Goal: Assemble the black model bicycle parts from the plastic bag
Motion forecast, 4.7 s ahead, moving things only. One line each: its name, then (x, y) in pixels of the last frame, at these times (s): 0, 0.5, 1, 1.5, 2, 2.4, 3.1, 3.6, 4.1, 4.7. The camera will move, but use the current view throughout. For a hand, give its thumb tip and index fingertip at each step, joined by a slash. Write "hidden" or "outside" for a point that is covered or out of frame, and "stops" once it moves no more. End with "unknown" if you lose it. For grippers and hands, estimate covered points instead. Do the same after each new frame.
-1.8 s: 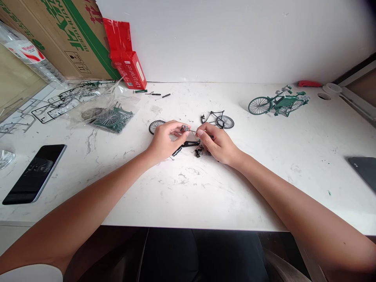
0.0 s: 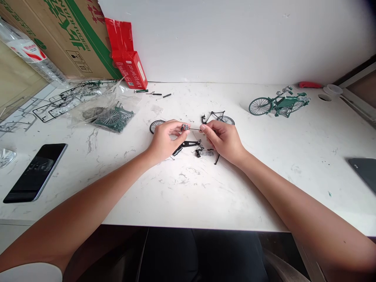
silver model handlebar: (184, 127) (185, 127) (184, 126) (184, 126) (185, 127) (185, 126) (185, 127) (185, 127) (185, 126) (189, 133)
right hand: (201, 126)/(205, 137) (199, 129)/(202, 130) (199, 130)/(203, 135) (199, 130)/(203, 137) (199, 130)/(201, 137) (199, 130)/(201, 137) (200, 129)/(199, 138) (199, 130)/(197, 140) (204, 126)/(210, 139) (197, 132)/(196, 129)

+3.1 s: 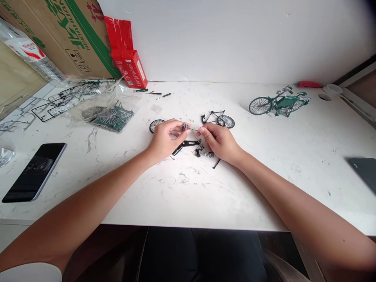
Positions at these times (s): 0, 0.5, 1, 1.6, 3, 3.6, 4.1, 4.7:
small screwdriver: (197, 130) (196, 132) (202, 127) (204, 131) (203, 131) (203, 132) (203, 131) (206, 122)
right hand: (200, 128)/(198, 138) (199, 129)/(197, 139) (203, 125)/(210, 138) (197, 131)/(196, 128) (196, 131)/(197, 130) (196, 133)/(197, 129) (195, 134)/(197, 130) (214, 119)/(204, 123)

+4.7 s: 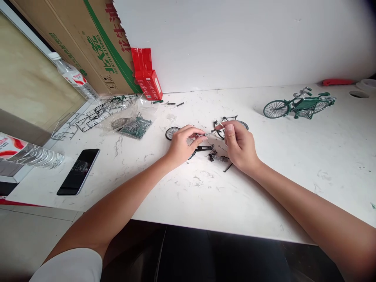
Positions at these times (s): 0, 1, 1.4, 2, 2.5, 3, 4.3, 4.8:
silver model handlebar: (200, 136) (197, 131) (197, 130) (198, 127) (195, 126) (179, 117) (164, 119) (165, 122)
small screwdriver: (217, 128) (217, 141) stops
black model bicycle fork: hidden hidden (249, 144) (249, 144) (249, 144) (253, 141) (248, 123) (248, 123)
left hand: (206, 137)/(205, 135) (199, 133)/(199, 135) (199, 133)/(200, 134) (198, 129)/(199, 133) (195, 129)/(195, 131) (179, 121)/(180, 124) (167, 119)/(167, 120) (168, 123)/(168, 121)
right hand: (226, 126)/(216, 129) (229, 121)/(229, 114) (230, 120)/(231, 127) (238, 124)/(253, 134) (241, 142)/(246, 139) (241, 140)/(243, 136) (249, 127)/(244, 124) (232, 125)/(239, 128)

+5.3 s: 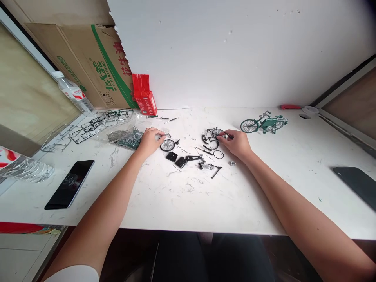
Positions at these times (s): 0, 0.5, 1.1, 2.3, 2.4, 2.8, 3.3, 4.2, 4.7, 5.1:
black model bicycle frame: (213, 135) (211, 132) (195, 140) (179, 137) (180, 137) (185, 140) stops
black model bicycle fork: (229, 137) (229, 136) (218, 144) (202, 145) (200, 145) (198, 143) (198, 143) (200, 143) (201, 147) (200, 148)
left hand: (165, 136)/(165, 136) (168, 136)/(168, 134) (193, 142)/(190, 146) (191, 137)/(188, 139) (191, 137)/(189, 139) (195, 141)/(193, 143) stops
right hand: (218, 137)/(220, 137) (219, 134)/(219, 136) (206, 141)/(206, 142) (200, 148)/(201, 140) (198, 149)/(199, 143) (199, 147)/(199, 147) (200, 146)/(199, 147) (201, 144)/(201, 143) (201, 147)/(202, 136) (198, 152)/(205, 131)

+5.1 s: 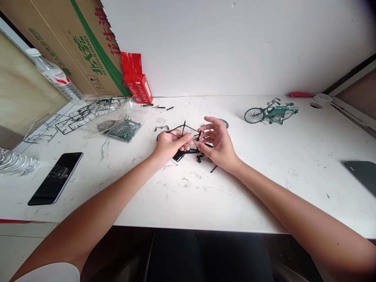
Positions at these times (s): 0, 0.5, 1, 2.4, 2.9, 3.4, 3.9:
black model bicycle frame: (184, 131) (185, 134) (185, 138) (166, 123) (159, 117) (164, 121) (167, 123)
black model bicycle fork: (198, 139) (197, 142) (199, 145) (210, 141) hidden hidden hidden
left hand: (194, 134)/(191, 137) (196, 135)/(192, 138) (199, 141)/(198, 139) (188, 128)/(180, 126) (178, 122)/(172, 121) (185, 127)/(178, 125) (187, 130)/(180, 127)
right hand: (196, 144)/(204, 120) (201, 136)/(198, 132) (204, 134)/(202, 137) (213, 129)/(216, 136) (200, 143)/(200, 145) (196, 153)/(198, 152) (198, 150)/(196, 148)

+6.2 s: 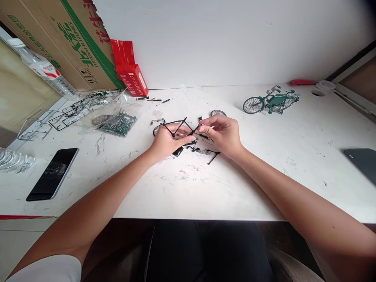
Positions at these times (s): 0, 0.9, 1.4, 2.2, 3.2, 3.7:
black model bicycle frame: (179, 128) (180, 133) (186, 114) (183, 115) (184, 115) (186, 119)
left hand: (197, 138)/(191, 133) (197, 138)/(191, 132) (194, 130)/(191, 131) (186, 127)/(187, 126) (186, 128)/(187, 125) (187, 130)/(189, 127)
right hand: (198, 129)/(200, 125) (199, 136)/(199, 130) (195, 135)/(198, 129) (194, 140)/(197, 134) (191, 141)/(197, 136) (189, 142)/(197, 138)

